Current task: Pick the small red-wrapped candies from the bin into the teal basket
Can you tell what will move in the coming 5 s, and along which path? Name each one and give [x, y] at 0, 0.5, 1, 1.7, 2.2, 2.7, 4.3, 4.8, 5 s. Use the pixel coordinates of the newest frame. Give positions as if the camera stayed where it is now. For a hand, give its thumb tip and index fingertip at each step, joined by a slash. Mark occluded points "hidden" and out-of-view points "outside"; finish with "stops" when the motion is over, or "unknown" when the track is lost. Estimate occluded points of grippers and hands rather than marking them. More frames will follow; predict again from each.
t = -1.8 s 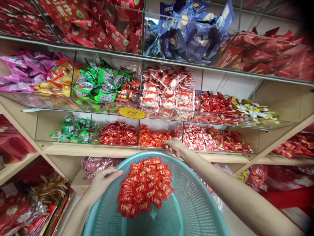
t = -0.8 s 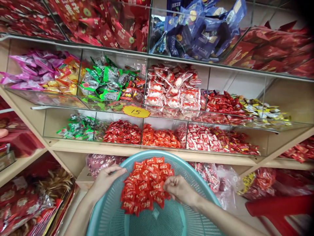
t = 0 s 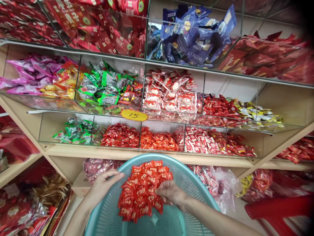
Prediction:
teal plastic basket: [156, 208] [156, 204] [155, 201] [156, 210] [156, 215] [156, 215] [157, 204] stops
small red-wrapped candy: hidden hidden [151, 134] [163, 143] [175, 200] [171, 203] stops
right hand: [156, 189]/[161, 195] [160, 157]/[163, 160] [151, 136]/[151, 136] [165, 142]/[164, 145] [182, 196]/[181, 202] [178, 200]/[177, 203] unknown

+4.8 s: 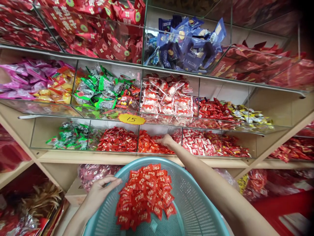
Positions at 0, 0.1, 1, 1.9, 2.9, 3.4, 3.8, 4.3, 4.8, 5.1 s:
teal plastic basket: [156, 210] [155, 211] [155, 219] [156, 220] [155, 214] [155, 214] [155, 215] stops
small red-wrapped candy: [159, 141] [159, 141] [170, 148] [173, 195] [176, 199] [176, 199] [176, 199] [176, 199] hidden hidden
small red-wrapped candy: hidden hidden hidden hidden hidden hidden [167, 139] [176, 157] [175, 196] [173, 196]
right hand: [155, 142]/[159, 141] [157, 143]/[160, 142] [172, 149]/[172, 152] [179, 193]/[179, 196] [172, 145]/[173, 147] [170, 143]/[169, 144] [171, 139]/[169, 141] [176, 157]/[177, 161] [179, 198]/[181, 202] [177, 199]/[179, 203]

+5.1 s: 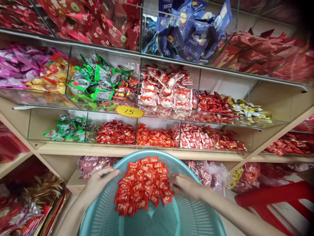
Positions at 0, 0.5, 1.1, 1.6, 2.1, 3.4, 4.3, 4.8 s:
small red-wrapped candy: hidden hidden hidden hidden [167, 138] [172, 185] stops
right hand: [173, 189]/[174, 192] [172, 181]/[172, 182] [171, 166]/[173, 168] [169, 141]/[169, 143] [168, 141]/[169, 144] [177, 183]/[177, 190] [175, 183]/[176, 189] [177, 179]/[177, 183]

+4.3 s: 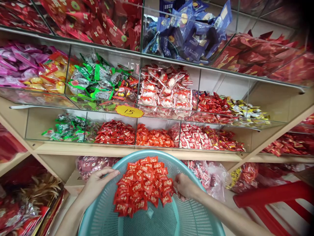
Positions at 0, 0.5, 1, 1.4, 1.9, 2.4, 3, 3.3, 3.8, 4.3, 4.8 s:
small red-wrapped candy: hidden hidden hidden hidden [153, 133] [163, 153] [163, 184] [161, 185] [165, 188] [164, 185] hidden
right hand: [174, 183]/[176, 189] [177, 179]/[176, 183] [162, 137]/[162, 138] [153, 137]/[153, 138] [155, 134]/[154, 135] [170, 155]/[169, 158] [165, 182]/[166, 188] [162, 183]/[165, 190] [166, 186]/[168, 193] [166, 185]/[167, 192] [164, 143]/[164, 146]

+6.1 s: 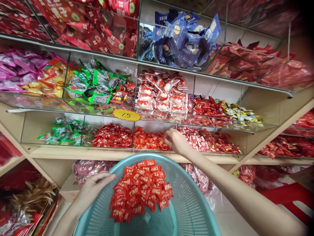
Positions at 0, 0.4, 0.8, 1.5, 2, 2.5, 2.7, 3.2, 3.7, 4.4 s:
teal plastic basket: [147, 207] [147, 209] [148, 210] [148, 210] [147, 206] [148, 201] [147, 201] [148, 206] [149, 208] [147, 211]
small red-wrapped candy: [165, 138] [164, 174] [161, 186] [158, 186] [158, 185] hidden hidden hidden hidden hidden
small red-wrapped candy: hidden hidden hidden hidden hidden hidden hidden [155, 137] [160, 136] [151, 185]
right hand: [167, 139]/[166, 140] [165, 172]/[167, 177] [162, 181]/[163, 186] [160, 183]/[161, 186] [159, 182]/[162, 187] [156, 141]/[157, 141] [156, 140]/[156, 139] [157, 137]/[156, 138] [162, 139]/[162, 140] [153, 183]/[155, 189]

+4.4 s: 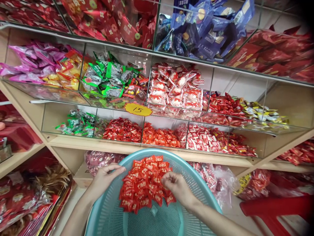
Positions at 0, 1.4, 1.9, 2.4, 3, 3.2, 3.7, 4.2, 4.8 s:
teal plastic basket: [156, 204] [156, 202] [157, 200] [157, 195] [157, 196] [158, 197] [157, 200] [157, 202] [156, 203]
small red-wrapped candy: [159, 180] [157, 179] [159, 173] hidden hidden hidden hidden hidden hidden
small red-wrapped candy: hidden hidden hidden hidden hidden [162, 127] [156, 159] [152, 174] [148, 182]
right hand: [162, 179]/[164, 184] [158, 178]/[160, 180] [159, 172]/[162, 179] [168, 131]/[166, 131] [162, 128]/[160, 129] [164, 128]/[163, 129] [161, 157]/[161, 162] [156, 172]/[159, 177] [150, 183]/[150, 187]

